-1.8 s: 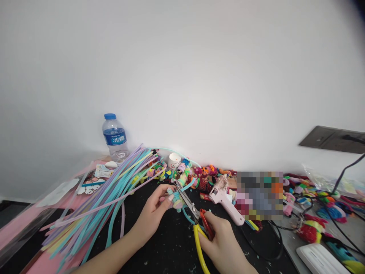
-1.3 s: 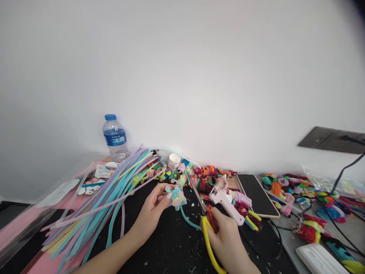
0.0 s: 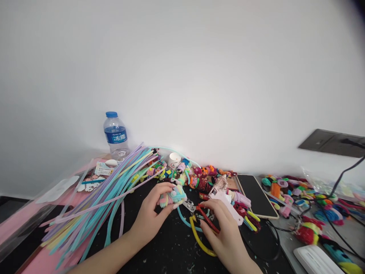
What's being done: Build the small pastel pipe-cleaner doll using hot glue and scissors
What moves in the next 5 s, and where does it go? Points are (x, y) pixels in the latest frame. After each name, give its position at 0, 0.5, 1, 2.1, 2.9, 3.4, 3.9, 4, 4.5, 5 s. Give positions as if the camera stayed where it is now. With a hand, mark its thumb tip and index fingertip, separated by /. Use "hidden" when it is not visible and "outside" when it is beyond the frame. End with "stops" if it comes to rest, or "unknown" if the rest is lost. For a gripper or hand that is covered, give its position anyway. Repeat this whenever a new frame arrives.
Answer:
small pastel pipe-cleaner doll: (175, 196) (187, 213) (186, 215) (181, 219) (182, 219) (181, 222) (181, 224) (181, 223) (184, 216) (180, 204)
left hand: (172, 201)/(174, 192) (179, 221)/(188, 217) (181, 222)/(187, 214) (182, 209)/(183, 201) (183, 209)/(183, 201) (184, 213)/(184, 205) (185, 216)/(185, 208) (185, 216)/(185, 208) (186, 232)/(189, 201) (183, 210)/(180, 190)
right hand: (205, 219)/(202, 208) (202, 225)/(198, 223) (200, 221)/(198, 222) (195, 225)/(196, 236) (195, 226)/(194, 239) (195, 234)/(192, 243) (196, 230)/(193, 240) (196, 230)/(194, 240) (196, 225)/(195, 234) (239, 195)/(234, 190)

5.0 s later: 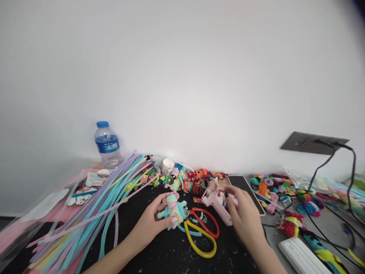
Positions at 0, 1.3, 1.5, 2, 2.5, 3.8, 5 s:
left hand: (176, 216)/(174, 196) (175, 210)/(173, 194) stops
right hand: (228, 197)/(225, 192) (248, 204)/(250, 194) (255, 223)/(251, 206) (246, 206)/(246, 189) (248, 207)/(249, 189) (248, 210)/(247, 193) (254, 216)/(259, 198)

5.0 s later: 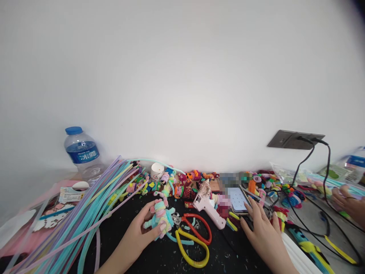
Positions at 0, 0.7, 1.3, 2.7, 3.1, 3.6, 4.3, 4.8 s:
right hand: (244, 216)/(248, 197) (242, 206)/(243, 188) (247, 213)/(246, 192) (234, 205)/(232, 192) (238, 202)/(237, 186) (247, 211)/(241, 194) (245, 210)/(239, 195) (235, 212)/(236, 193)

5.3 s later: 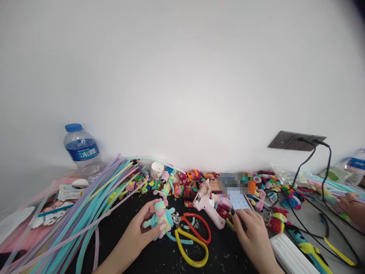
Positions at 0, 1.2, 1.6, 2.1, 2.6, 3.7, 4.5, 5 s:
right hand: (233, 214)/(232, 218) (242, 210)/(241, 191) (237, 203)/(234, 186) (240, 209)/(238, 190) (248, 212)/(246, 191) (246, 212)/(243, 190) (244, 206)/(242, 186) (249, 219)/(245, 194)

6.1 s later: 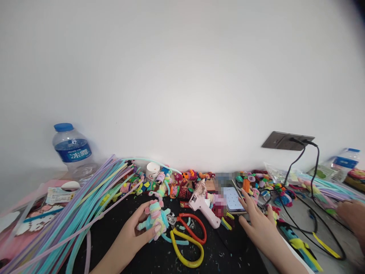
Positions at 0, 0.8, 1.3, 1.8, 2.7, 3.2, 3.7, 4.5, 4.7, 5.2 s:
right hand: (244, 214)/(241, 190) (241, 210)/(238, 187) (236, 207)/(233, 184) (240, 208)/(238, 186) (238, 204)/(234, 184) (244, 209)/(239, 186) (244, 211)/(238, 186) (224, 210)/(216, 196) (196, 227)/(187, 217) (182, 242)/(174, 240)

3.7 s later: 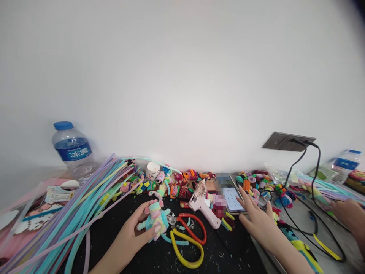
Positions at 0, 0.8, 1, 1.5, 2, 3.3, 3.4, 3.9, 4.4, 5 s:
small pastel pipe-cleaner doll: (156, 218) (155, 219) (156, 219) (157, 222) (157, 222) (162, 238) (163, 236) (166, 229) (162, 220) (150, 204)
left hand: (158, 221)/(157, 201) (159, 221)/(157, 202) (159, 223)/(157, 202) (161, 226)/(159, 203) (161, 228)/(159, 204) (165, 255)/(165, 224) (165, 252)/(166, 224) (163, 243)/(166, 215) (159, 230)/(160, 208) (144, 208)/(149, 202)
right hand: (244, 212)/(238, 187) (224, 210)/(216, 196) (196, 228)/(187, 218) (181, 243)/(174, 241) (183, 239)/(176, 238) (174, 241)/(173, 231) (174, 240)/(172, 232) (179, 230)/(175, 228) (181, 227)/(179, 217) (188, 221)/(184, 213)

